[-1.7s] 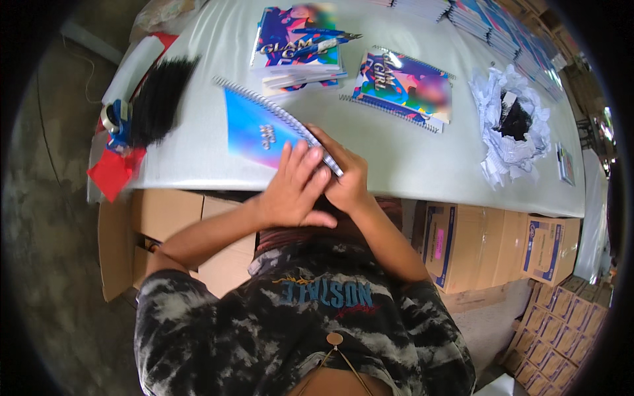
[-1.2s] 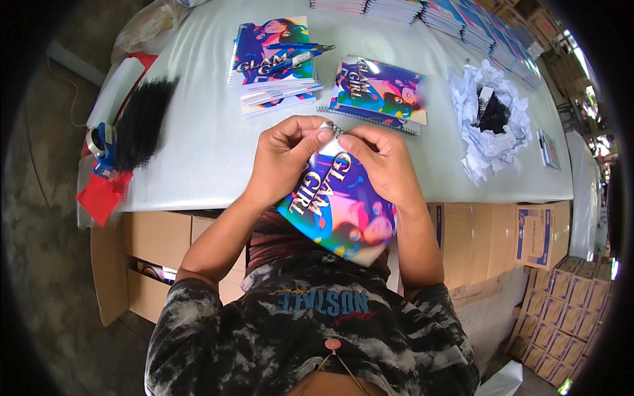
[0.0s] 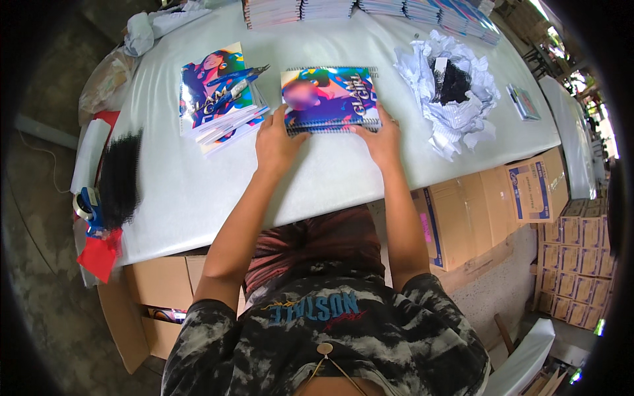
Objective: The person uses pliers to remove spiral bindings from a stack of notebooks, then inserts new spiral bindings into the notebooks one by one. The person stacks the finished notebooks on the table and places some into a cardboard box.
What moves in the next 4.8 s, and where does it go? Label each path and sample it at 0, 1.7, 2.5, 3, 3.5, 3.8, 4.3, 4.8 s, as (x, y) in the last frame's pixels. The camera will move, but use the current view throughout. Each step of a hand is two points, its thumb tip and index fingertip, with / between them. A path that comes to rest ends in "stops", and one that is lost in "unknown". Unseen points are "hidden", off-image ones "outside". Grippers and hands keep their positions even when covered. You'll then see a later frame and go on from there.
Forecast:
Glam Girl notebook: (330, 99) (349, 115) stops
Glam Girl notebook: (218, 87) (270, 178) (277, 178) (284, 168) (283, 167) (283, 166) (284, 173) (277, 180)
black spiral binding coil: hidden hidden hidden (150, 162) (182, 179) (178, 179) (175, 179) (177, 171)
left hand: (310, 137)/(286, 108) (210, 203)/(187, 177) (170, 162)/(154, 162) (156, 160)/(149, 158) (187, 174)/(200, 179) (190, 165)/(196, 171) (195, 176)/(195, 157) (199, 181)/(194, 164)
right hand: (354, 128)/(379, 103) (298, 181)/(296, 169) (298, 184)/(289, 167) (309, 176)/(301, 159) unknown

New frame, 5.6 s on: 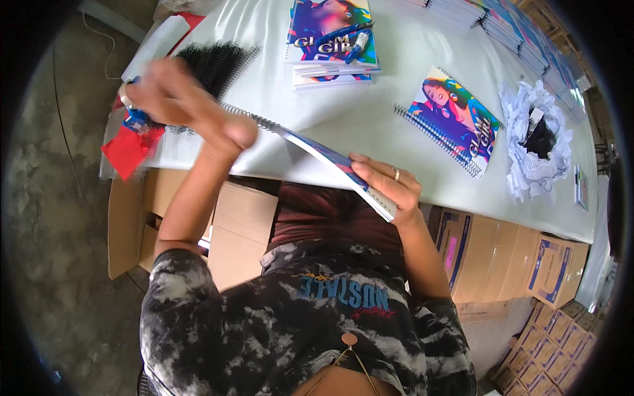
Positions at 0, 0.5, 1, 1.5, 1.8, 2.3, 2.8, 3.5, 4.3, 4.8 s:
Glam Girl notebook: (332, 166) (334, 174) (339, 162) (336, 174) (333, 180) (345, 178) (327, 172) (301, 132) (383, 193) (437, 151)
black spiral binding coil: (236, 111) (250, 104) (253, 115) (251, 112) (256, 126) (285, 121) (292, 134) (304, 116) (423, 138) (470, 135)
left hand: (312, 202)/(285, 137) (302, 200)/(258, 135) (307, 112)/(277, 110) (304, 190)/(276, 136) (308, 208)/(286, 149) (329, 198)/(305, 122) (320, 182)/(293, 123) (363, 222)/(366, 142) (375, 118)/(379, 114) (425, 101)/(423, 84)
right hand: (357, 187)/(356, 166) (355, 190)/(356, 169) (367, 171)/(363, 151) (361, 186)/(362, 165) (356, 185)/(352, 165) (353, 185)/(352, 162) (340, 182)/(339, 156) (339, 175)/(339, 145) (400, 139)/(397, 134) (442, 126)/(454, 112)

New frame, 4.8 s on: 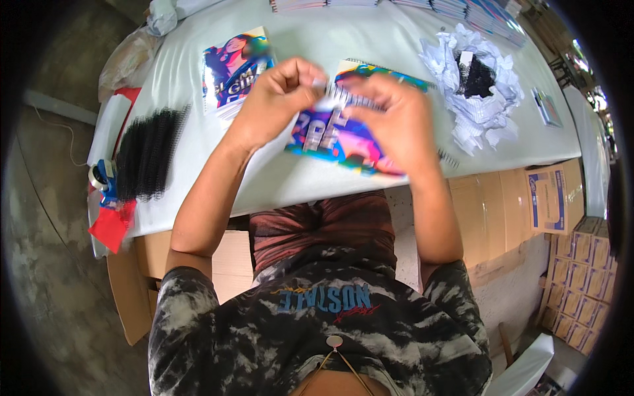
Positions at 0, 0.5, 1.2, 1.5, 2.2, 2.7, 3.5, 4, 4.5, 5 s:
Glam Girl notebook: (352, 134) (374, 93) stops
Glam Girl notebook: (238, 67) (245, 66) (234, 138) (298, 127) (298, 144) (306, 137) (299, 146) (300, 153) (274, 180) (272, 186)
black spiral binding coil: (376, 105) (386, 66) stops
black spiral binding coil: hidden hidden hidden (174, 137) (220, 159) (211, 137) (205, 129) (212, 134) (182, 156) (182, 163)
left hand: (321, 94)/(316, 79) (251, 95)/(225, 67) (247, 176)/(252, 162) (185, 132)/(174, 127) (219, 157)/(228, 122) (218, 125)/(225, 141) (224, 122)/(223, 100) (229, 138)/(228, 119) (225, 171)/(148, 138) (239, 190)/(170, 157)
right hand: (350, 109)/(357, 91) (360, 121)/(372, 91) (275, 169)/(258, 138) (336, 135)/(337, 128) (333, 145)/(331, 125) (338, 141)/(334, 124) (332, 150)/(326, 132) (332, 157)/(320, 140) (307, 184)/(297, 169) (294, 195)/(284, 178)

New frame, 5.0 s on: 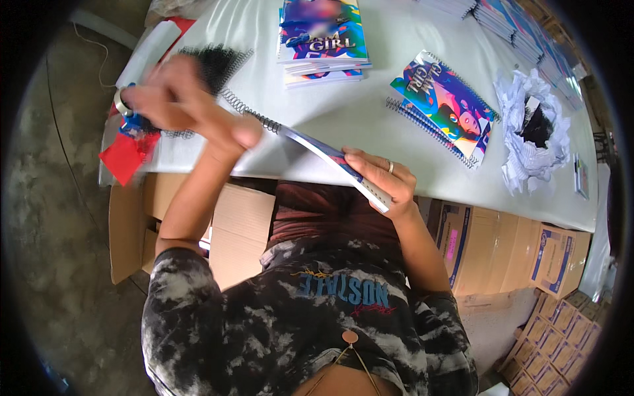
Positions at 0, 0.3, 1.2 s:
Glam Girl notebook: (332, 161) (333, 164) (296, 152)
left hand: (294, 155)/(231, 97) (309, 195)/(286, 127) (289, 123)/(253, 79)
right hand: (352, 178)/(350, 158) (352, 176)/(351, 156) (322, 157)/(316, 137)

